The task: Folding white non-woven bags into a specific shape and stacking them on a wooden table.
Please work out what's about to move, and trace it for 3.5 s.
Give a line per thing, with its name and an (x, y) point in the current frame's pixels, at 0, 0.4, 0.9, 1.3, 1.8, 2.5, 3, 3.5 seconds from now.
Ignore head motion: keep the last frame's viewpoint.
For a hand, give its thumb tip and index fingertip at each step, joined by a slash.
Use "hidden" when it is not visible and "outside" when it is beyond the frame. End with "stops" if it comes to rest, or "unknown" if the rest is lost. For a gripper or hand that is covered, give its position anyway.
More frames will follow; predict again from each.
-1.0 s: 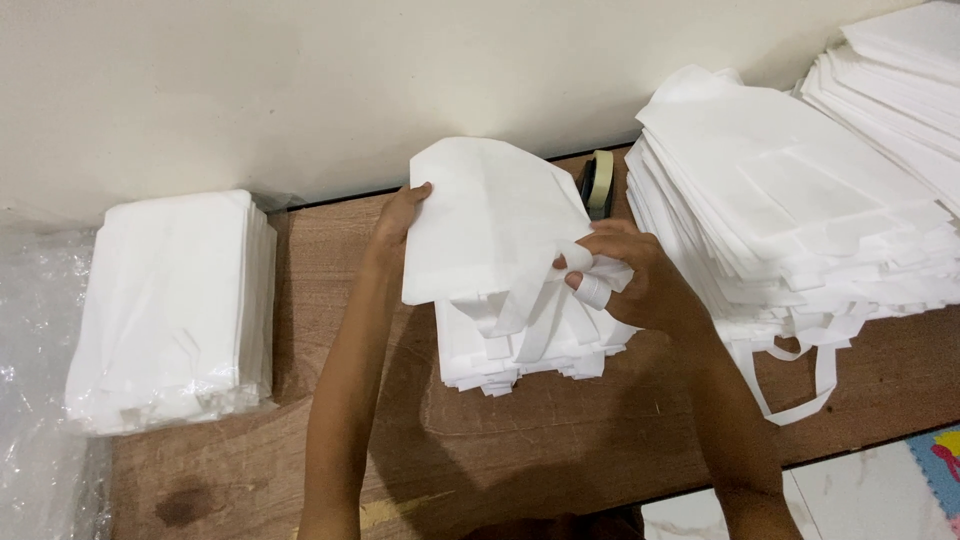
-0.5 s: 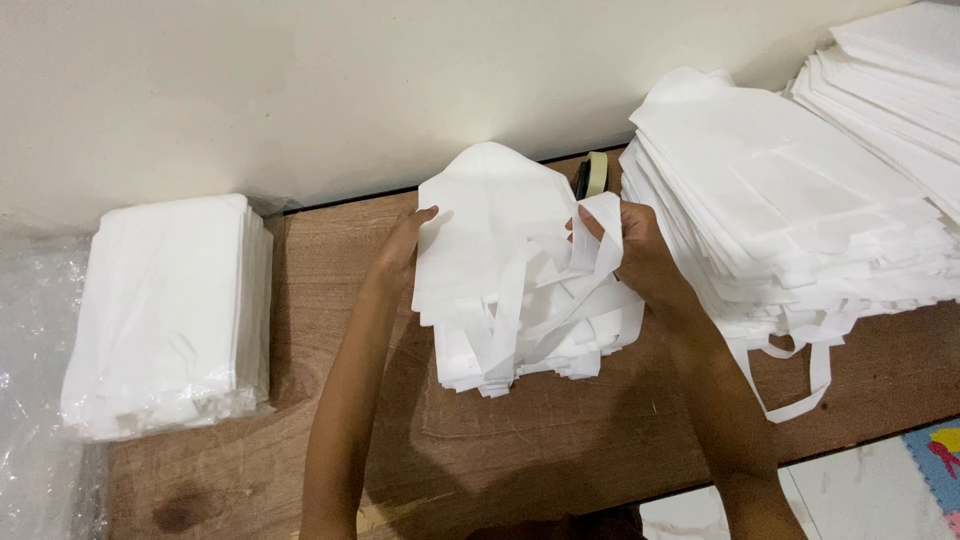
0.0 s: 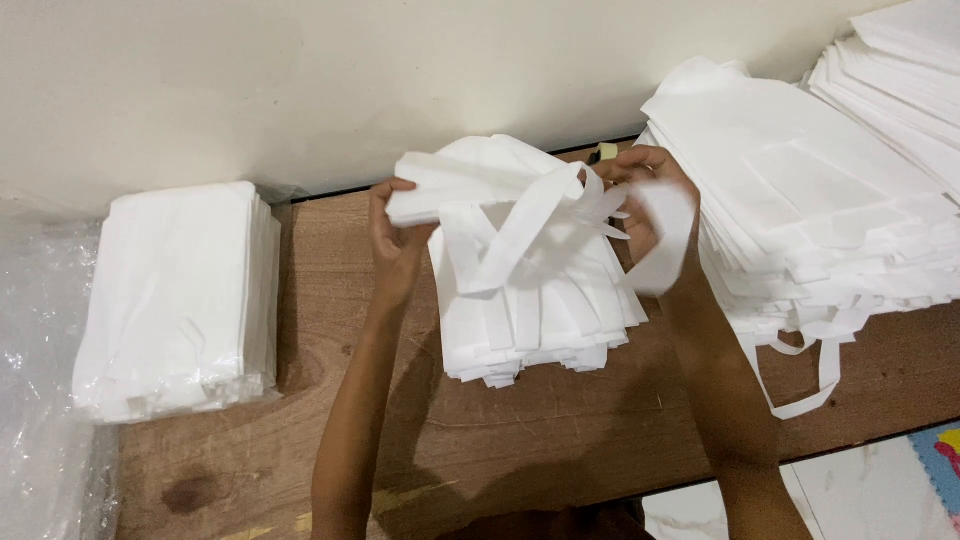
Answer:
white non-woven bag with handles: (502, 202) (488, 183) (560, 150) (555, 220) (550, 263) (514, 251) stops
left hand: (431, 214)/(406, 187) (461, 105)/(463, 109) (578, 154)/(555, 50) (513, 197)/(502, 176) (516, 261)/(521, 241) (461, 251)/(428, 234) (457, 286)/(428, 258) (466, 304)/(436, 281)
right hand: (633, 179)/(622, 157) (615, 235)/(605, 208) (564, 243)/(559, 218) (570, 253)/(562, 249) (563, 298)/(557, 294) (567, 226)/(594, 210) (574, 238)/(576, 243) (596, 256)/(585, 253)

